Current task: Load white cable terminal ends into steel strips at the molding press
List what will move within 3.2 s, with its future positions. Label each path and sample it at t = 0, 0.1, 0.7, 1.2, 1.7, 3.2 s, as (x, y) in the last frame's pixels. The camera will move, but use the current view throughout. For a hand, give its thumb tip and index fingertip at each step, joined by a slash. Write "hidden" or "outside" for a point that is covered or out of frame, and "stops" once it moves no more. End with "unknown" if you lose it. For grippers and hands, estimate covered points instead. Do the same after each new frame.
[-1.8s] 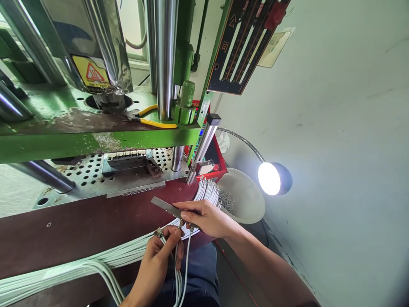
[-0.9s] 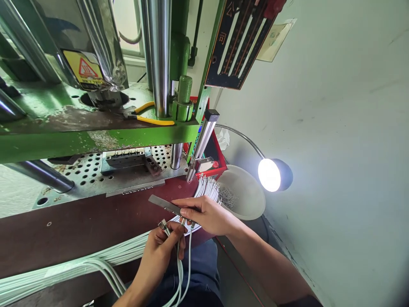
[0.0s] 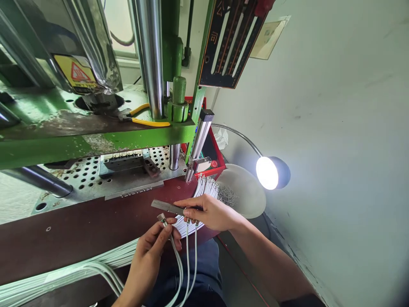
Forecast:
left hand: (173, 228)/(176, 228) (176, 230)/(179, 233) (177, 227)/(175, 239) (176, 226)/(171, 237) (172, 226)/(174, 227) (170, 221)/(172, 235)

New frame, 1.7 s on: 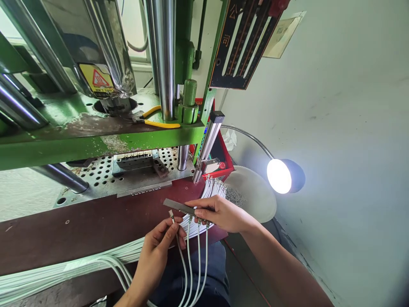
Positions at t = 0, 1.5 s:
left hand: (180, 226)/(182, 227) (179, 220)/(180, 235)

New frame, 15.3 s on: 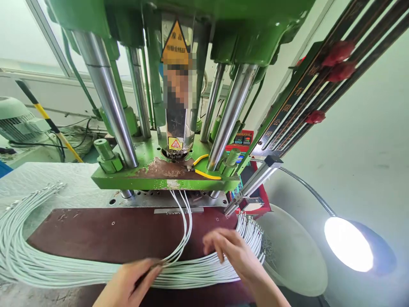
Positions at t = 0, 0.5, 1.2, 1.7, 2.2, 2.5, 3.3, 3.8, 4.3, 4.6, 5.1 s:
flat steel strip: (179, 211) (179, 211) (184, 217) (187, 219) (191, 219) (198, 219) stops
bunch of four white cables: (187, 230) (175, 226) (128, 218) (133, 214) (133, 216) (130, 226) stops
bunch of four white cables: hidden hidden hidden hidden hidden hidden (184, 256) (188, 259) (197, 262) outside outside
left hand: (163, 266)/(167, 265) (180, 233)/(177, 250) (130, 217)/(122, 220) (126, 217)/(142, 204) (149, 235)/(160, 223) (170, 275)/(174, 266) (171, 257)/(164, 272) (170, 270)/(166, 270) (167, 258)/(165, 261) outside outside
right hand: (212, 242)/(204, 253) (190, 198)/(181, 214) (191, 220)/(188, 218) (195, 223)/(192, 220) (199, 223)/(196, 220) (205, 222)/(201, 220) (198, 268)/(196, 256) (209, 268)/(204, 257) (225, 272)/(218, 258) (231, 262)/(237, 272) (250, 249)/(223, 253)

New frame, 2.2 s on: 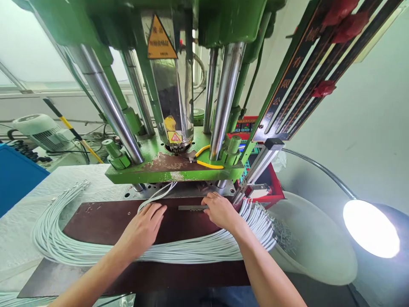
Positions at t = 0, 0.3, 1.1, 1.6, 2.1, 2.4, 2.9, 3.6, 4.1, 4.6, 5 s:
flat steel strip: (197, 207) (203, 206) (206, 206) (206, 206) (206, 206) (206, 206) (206, 206) (206, 206) (201, 206) (229, 230) (222, 232)
bunch of four white cables: (144, 206) (142, 214) stops
bunch of four white cables: hidden hidden (190, 239) (194, 242) (200, 244) (229, 306) (251, 289) (240, 285) (224, 289) (226, 294) (230, 301)
left hand: (158, 221)/(167, 211) (178, 255)/(182, 248) (177, 239)/(172, 252) (177, 250)/(174, 250) (173, 240)/(173, 243) outside/(234, 301) (256, 303)/outside (246, 260)/(250, 283) (226, 255)/(229, 257) (234, 251)/(230, 272) (243, 257)/(236, 284)
right hand: (206, 210)/(203, 208) (210, 210)/(207, 207) (203, 249)/(202, 240) (214, 250)/(209, 241) (227, 252)/(221, 240) (235, 245)/(242, 254) (250, 231)/(225, 236) (229, 250)/(214, 228) (203, 212)/(205, 204) (227, 226)/(217, 218) (226, 236)/(216, 225)

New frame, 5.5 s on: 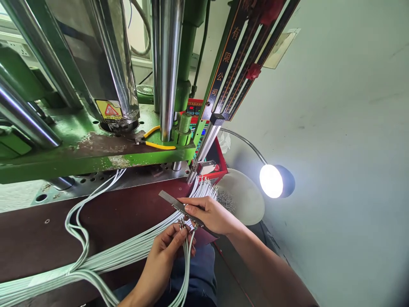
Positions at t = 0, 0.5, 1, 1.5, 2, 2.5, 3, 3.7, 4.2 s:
flat steel strip: (182, 209) (181, 210) (176, 215) (180, 212) stops
left hand: (189, 230)/(189, 239) (188, 229)/(191, 245) (190, 228)/(189, 257) (185, 231)/(189, 231) (186, 228)/(188, 235) (186, 228)/(180, 243) (176, 219)/(182, 223) (179, 224)/(178, 253) (184, 227)/(185, 249)
right hand: (184, 210)/(176, 204) (186, 211)/(176, 206) (182, 217)/(172, 209) (187, 215)/(177, 210) (190, 215)/(179, 207) (186, 218)/(176, 213) (191, 215)/(180, 206) (189, 215)/(179, 206) (189, 215)/(177, 211)

